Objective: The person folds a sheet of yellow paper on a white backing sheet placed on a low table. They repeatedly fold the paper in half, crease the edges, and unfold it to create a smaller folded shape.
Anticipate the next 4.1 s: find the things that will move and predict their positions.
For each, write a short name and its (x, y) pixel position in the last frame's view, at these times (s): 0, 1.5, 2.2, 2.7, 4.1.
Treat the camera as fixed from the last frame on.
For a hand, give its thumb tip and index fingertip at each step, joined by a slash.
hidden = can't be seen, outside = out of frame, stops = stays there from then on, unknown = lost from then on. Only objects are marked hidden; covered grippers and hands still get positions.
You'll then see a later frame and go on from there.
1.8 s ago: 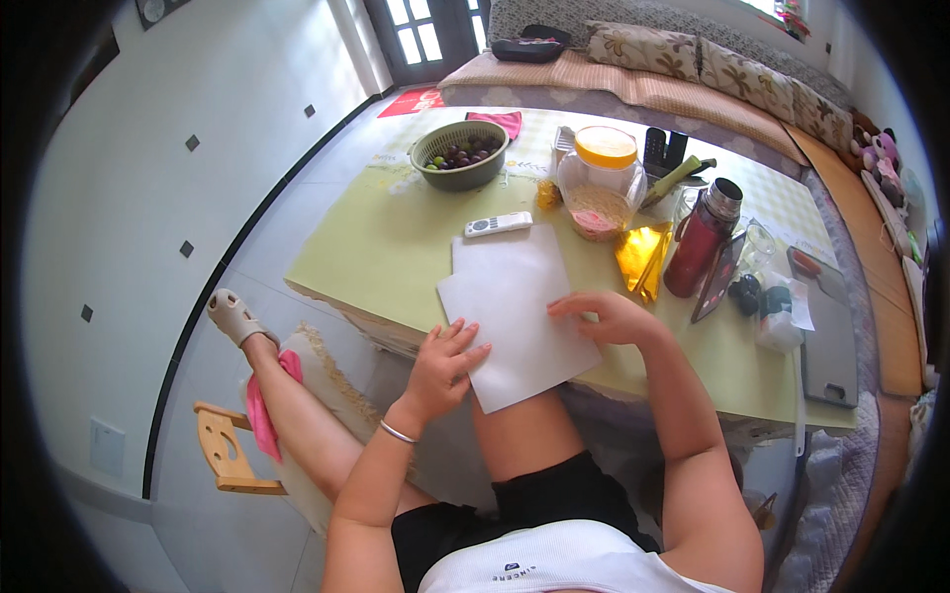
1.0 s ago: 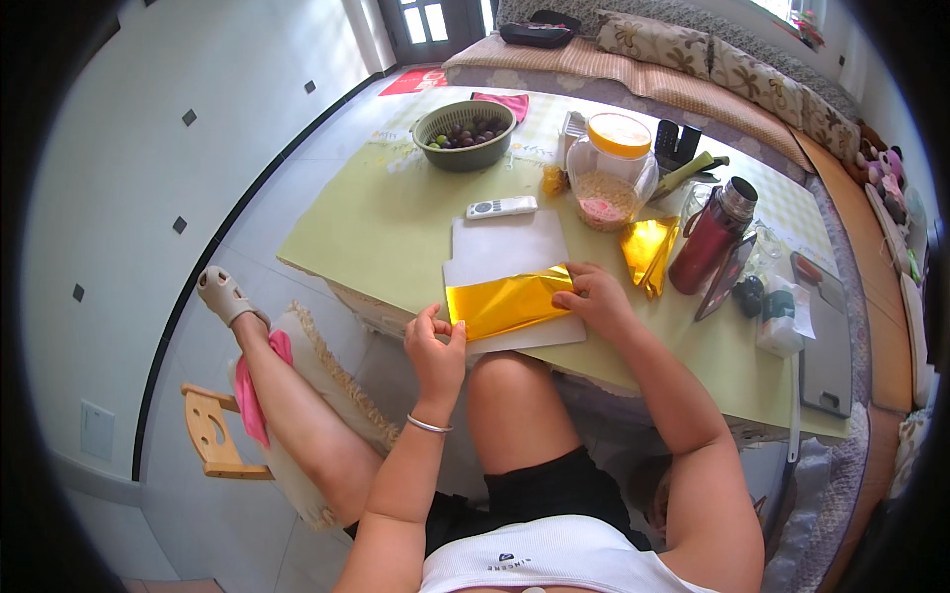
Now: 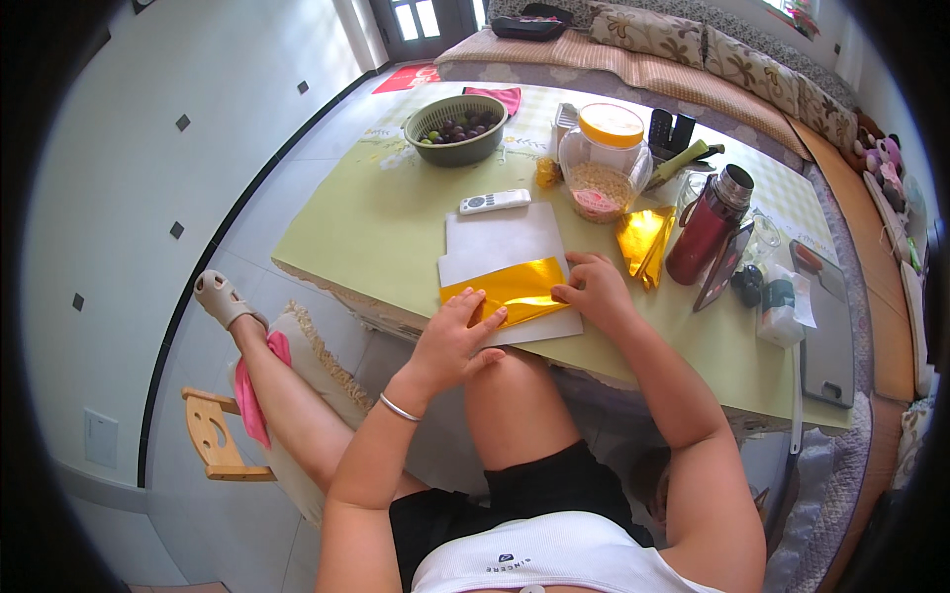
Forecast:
left hand: (502, 350)/(503, 311) (475, 332)/(469, 290) (468, 295)/(460, 257) (474, 294)/(469, 258) (501, 293)/(497, 253)
right hand: (558, 293)/(574, 294) (576, 340)/(579, 288) (578, 266)/(581, 250) (562, 266)/(575, 272) (554, 282)/(547, 273)

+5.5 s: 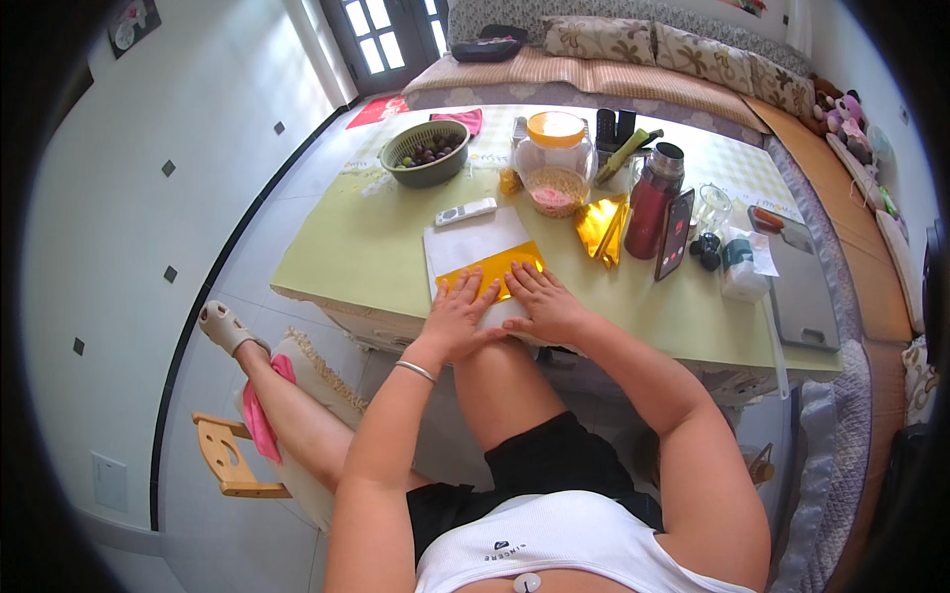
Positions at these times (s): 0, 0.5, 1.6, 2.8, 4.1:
left hand: (502, 329)/(494, 281) (504, 345)/(490, 292) (433, 290)/(428, 281) (439, 287)/(438, 293) (439, 284)/(438, 289)
right hand: (505, 325)/(508, 274) (511, 337)/(500, 288) (525, 269)/(529, 243) (535, 265)/(537, 273) (539, 263)/(541, 274)

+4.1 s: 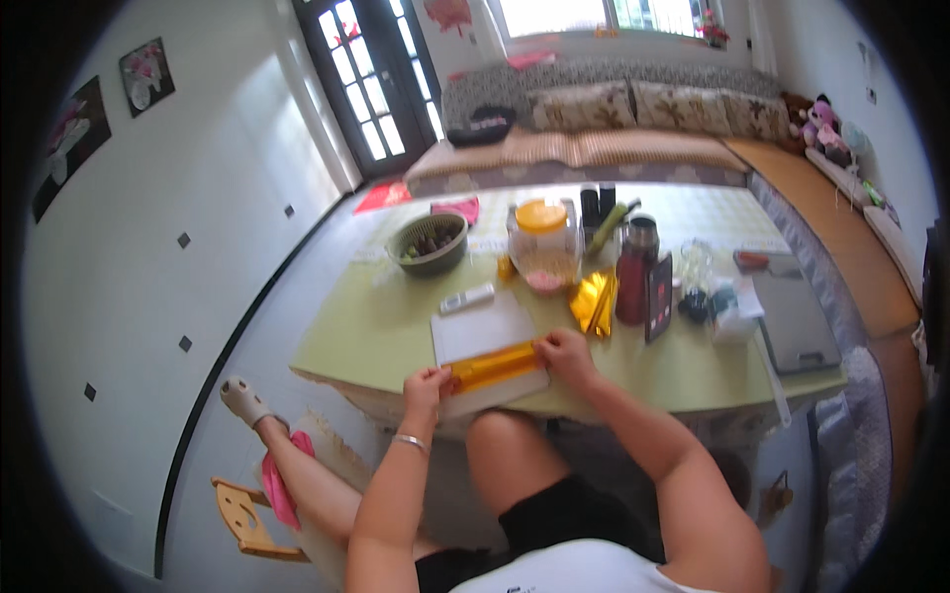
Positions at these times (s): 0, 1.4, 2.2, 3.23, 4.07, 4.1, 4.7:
gold foil paper sheet with white back: (493, 366) (491, 379) (492, 387) stops
left hand: (448, 368)/(448, 372) (446, 389)/(445, 396) (453, 403)/(445, 403) (492, 406)/(491, 377) (517, 415)/(493, 379) (516, 415)/(492, 379) (487, 416)/(462, 384)
right hand: (538, 342)/(542, 352) (533, 354)/(541, 358) (537, 368)/(544, 368) (495, 423)/(496, 377) (515, 409)/(522, 362) (517, 408)/(524, 362) (526, 404)/(533, 361)

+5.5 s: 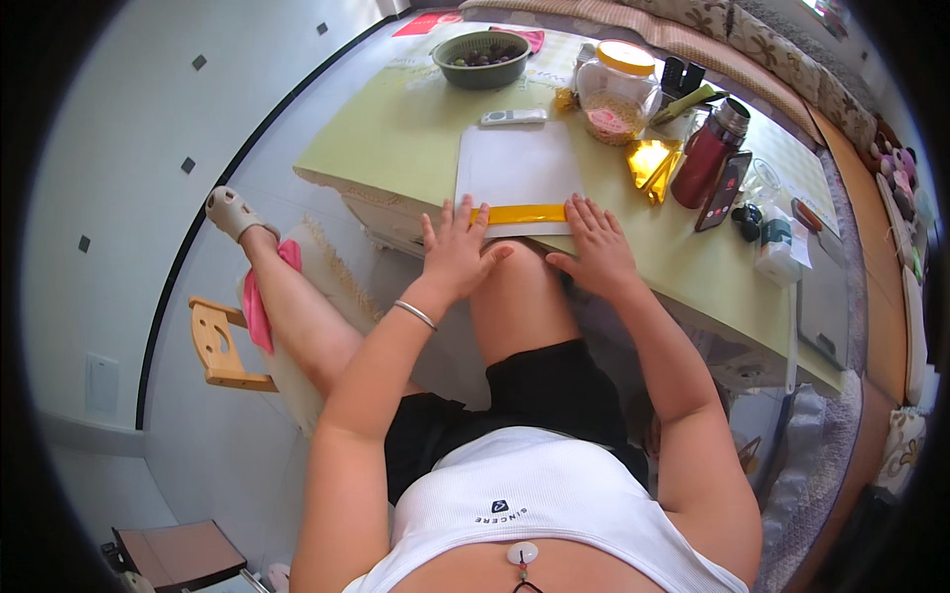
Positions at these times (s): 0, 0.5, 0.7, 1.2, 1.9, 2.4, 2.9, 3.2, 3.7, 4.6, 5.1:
gold foil paper sheet with white back: (524, 213) (549, 231) (549, 244) (529, 208) (536, 205) (534, 207) (526, 201) (527, 200) (526, 197) (519, 193) (528, 193)
white backing paper sheet: (518, 182) (518, 182) (551, 206) (554, 238) (520, 143) stops
left hand: (512, 250)/(476, 202) (541, 248)/(537, 222) (536, 245)/(543, 229) (505, 209)/(532, 204) (509, 236)/(509, 231) (492, 221)/(486, 213) (550, 250)/(524, 201) (549, 254)/(523, 204) (546, 252)/(521, 202) (542, 253)/(537, 203) (527, 253)/(527, 205)
right hand: (551, 256)/(574, 200) (575, 260)/(584, 212) (568, 290)/(569, 227) (596, 254)/(580, 239) (576, 224)/(575, 222) (566, 189)/(571, 191) (556, 184)/(563, 188) (556, 182)/(564, 187) (555, 180)/(567, 182) (538, 204)/(540, 164) (554, 264)/(567, 205)

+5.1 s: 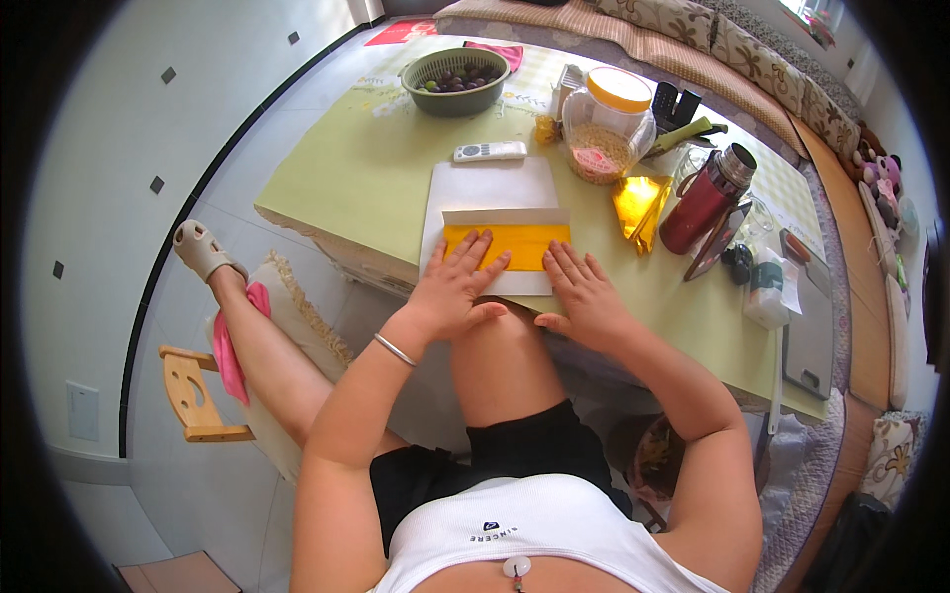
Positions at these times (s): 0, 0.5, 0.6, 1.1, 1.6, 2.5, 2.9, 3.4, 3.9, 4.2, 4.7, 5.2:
gold foil paper sheet with white back: (506, 242) (507, 242) (507, 242) (506, 242) (509, 250) (511, 251) (511, 249) (504, 248) (507, 242) (508, 238) (502, 240) (493, 258)
left hand: (506, 309)/(505, 254) (477, 286)/(462, 231) (472, 282)/(455, 227) (503, 278)/(508, 266) (525, 303)/(521, 284) (515, 296)/(515, 281) (520, 287)/(516, 283) (516, 269)/(505, 276) (516, 266)/(506, 269) (518, 262)/(506, 271) (509, 269)/(495, 275) (464, 294)/(473, 276)
right hand: (534, 319)/(549, 253) (538, 316)/(548, 258) (538, 315)/(547, 257) (548, 304)/(549, 283) (550, 304)/(553, 292) (545, 303)/(543, 277) (551, 294)/(556, 288) (541, 265)/(552, 261) (520, 331)/(533, 267) (510, 331)/(530, 259) (506, 327)/(521, 262) (534, 316)/(513, 277)

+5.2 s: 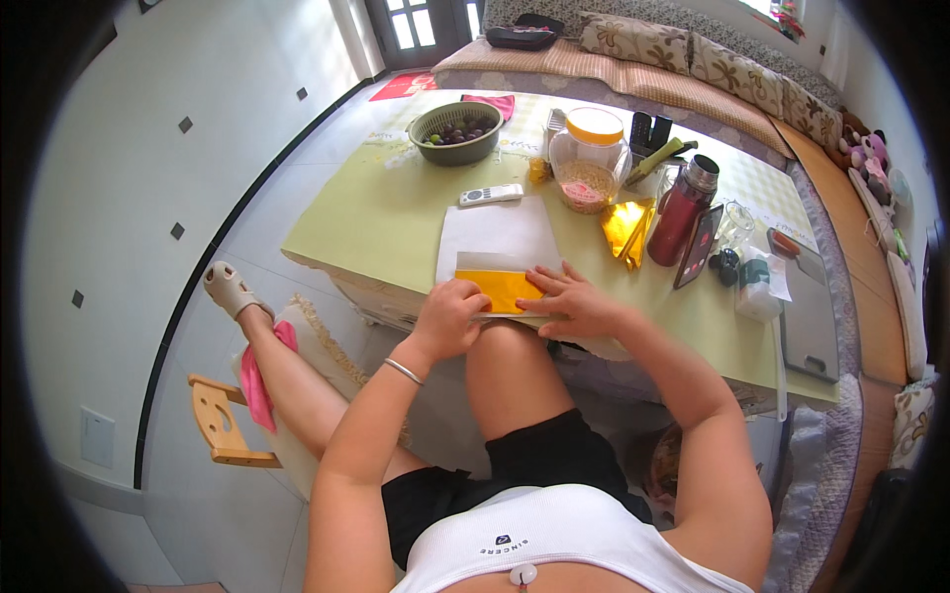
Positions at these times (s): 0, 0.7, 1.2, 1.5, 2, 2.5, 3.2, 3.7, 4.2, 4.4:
left hand: (477, 320)/(484, 303) (475, 317)/(477, 307) (474, 316)/(476, 312) (478, 316)/(479, 306) (470, 311)/(471, 307) (482, 291)/(479, 274) (482, 291)/(466, 266) (483, 291)/(467, 267) (470, 297)/(471, 277) (467, 316)/(478, 296)
right hand: (540, 336)/(519, 303) (535, 320)/(518, 302) (533, 293)/(527, 284) (517, 296)/(520, 284) (519, 295)/(516, 284) (501, 297)/(514, 296) (502, 295)/(494, 282) (500, 302)/(491, 285) stops

